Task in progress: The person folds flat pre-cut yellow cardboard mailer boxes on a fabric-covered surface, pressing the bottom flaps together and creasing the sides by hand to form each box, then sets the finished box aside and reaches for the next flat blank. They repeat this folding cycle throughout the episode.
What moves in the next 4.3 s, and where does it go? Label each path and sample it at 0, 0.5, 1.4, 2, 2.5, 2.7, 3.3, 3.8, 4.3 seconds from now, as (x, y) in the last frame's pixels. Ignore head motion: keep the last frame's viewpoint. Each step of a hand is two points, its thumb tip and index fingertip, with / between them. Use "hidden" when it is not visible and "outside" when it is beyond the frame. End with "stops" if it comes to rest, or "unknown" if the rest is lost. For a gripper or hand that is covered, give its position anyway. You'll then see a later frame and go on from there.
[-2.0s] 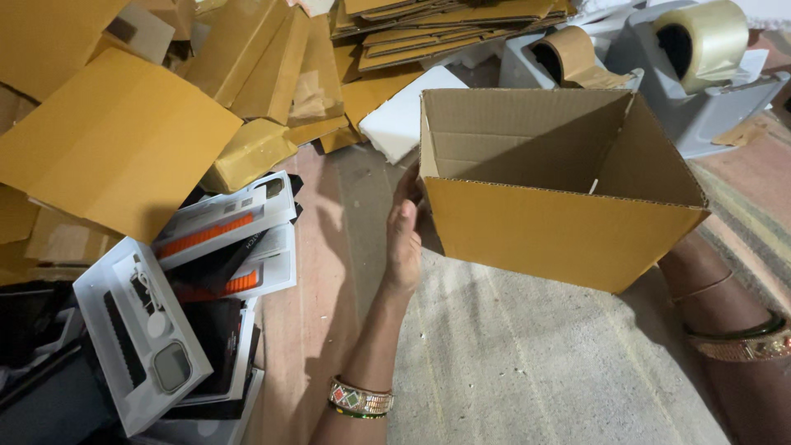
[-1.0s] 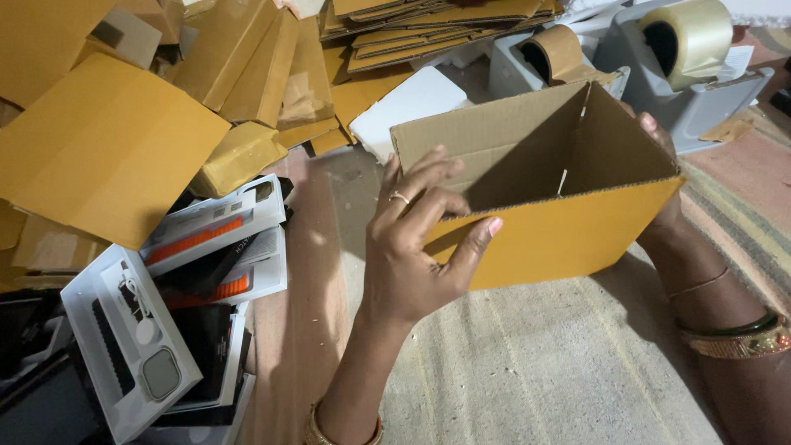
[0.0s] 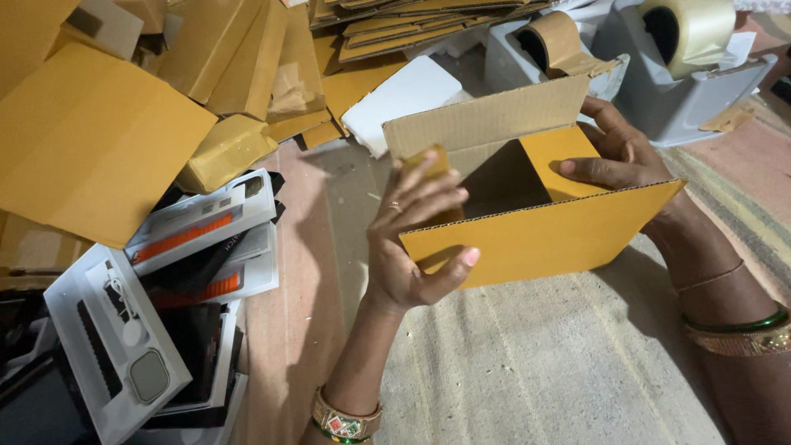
yellow cardboard mailer box: (525, 194) (525, 198) (511, 198) (516, 201) (515, 198) (515, 201) (514, 204) (513, 212) (511, 213)
left hand: (467, 245)/(459, 198) (445, 234)/(455, 222) (426, 198)/(422, 182) (436, 201)/(385, 146) (438, 201)/(389, 144) (437, 201)/(390, 146) (419, 187)/(389, 150) (385, 173)/(382, 159) (366, 177)/(381, 171)
right hand: (561, 164)/(562, 100) (564, 162)/(573, 81) (597, 173)/(591, 70) (580, 159)/(587, 100) (588, 95)/(588, 84) (599, 86)/(590, 89) (569, 160)/(570, 104) (565, 167)/(565, 115) (567, 166)/(567, 125)

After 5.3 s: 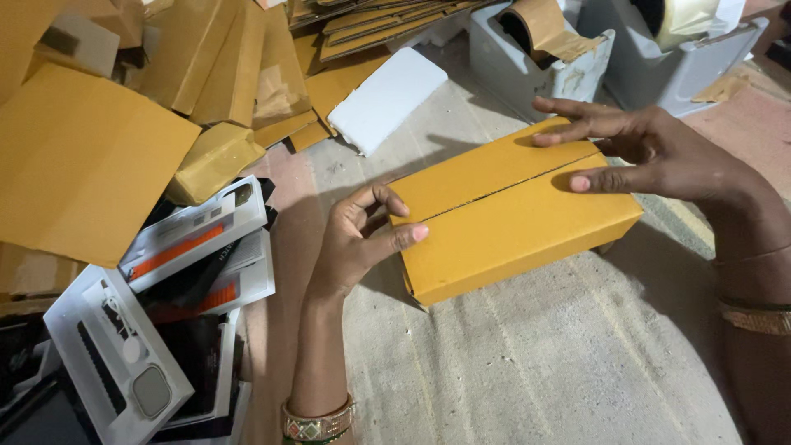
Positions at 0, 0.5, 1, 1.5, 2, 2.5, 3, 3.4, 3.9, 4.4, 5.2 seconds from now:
left hand: (419, 233)/(401, 217) (427, 232)/(409, 173) (428, 214)/(413, 176) (433, 214)/(399, 166) (549, 273)/(490, 176) (534, 297)/(495, 186) (540, 313)/(463, 168) (546, 312)/(479, 181) (521, 312)/(416, 169) (494, 314)/(412, 185) (394, 232)/(424, 194)
right hand: (570, 192)/(542, 145) (561, 214)/(529, 134) (550, 199)/(526, 121) (551, 211)/(522, 142) (554, 208)/(533, 129) (558, 209)/(537, 129) (560, 194)/(536, 131) (558, 221)/(542, 128) (574, 164)/(543, 131) (571, 163)/(541, 139) (567, 164)/(541, 145)

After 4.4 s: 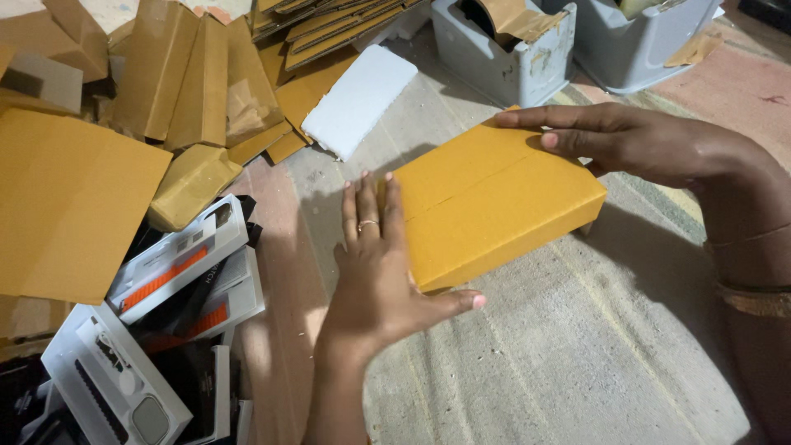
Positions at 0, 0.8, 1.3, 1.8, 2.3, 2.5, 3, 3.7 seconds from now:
yellow cardboard mailer box: (482, 201) (481, 205) (480, 205) (476, 202) (476, 200) (472, 200) (474, 201) (446, 144)
left hand: (478, 307)/(383, 186) (368, 235)/(394, 194) (356, 237)/(392, 203) (390, 212)/(390, 171) (389, 215)/(379, 166) (386, 220)/(357, 173) (382, 225)/(398, 226) (413, 240)/(339, 185)
right hand: (538, 146)/(508, 123) (534, 147)/(509, 129) (534, 148)/(507, 129) (528, 136)/(517, 91) (524, 138)/(514, 89) (527, 140)/(522, 100) (534, 142)/(544, 113) (552, 160)/(527, 57)

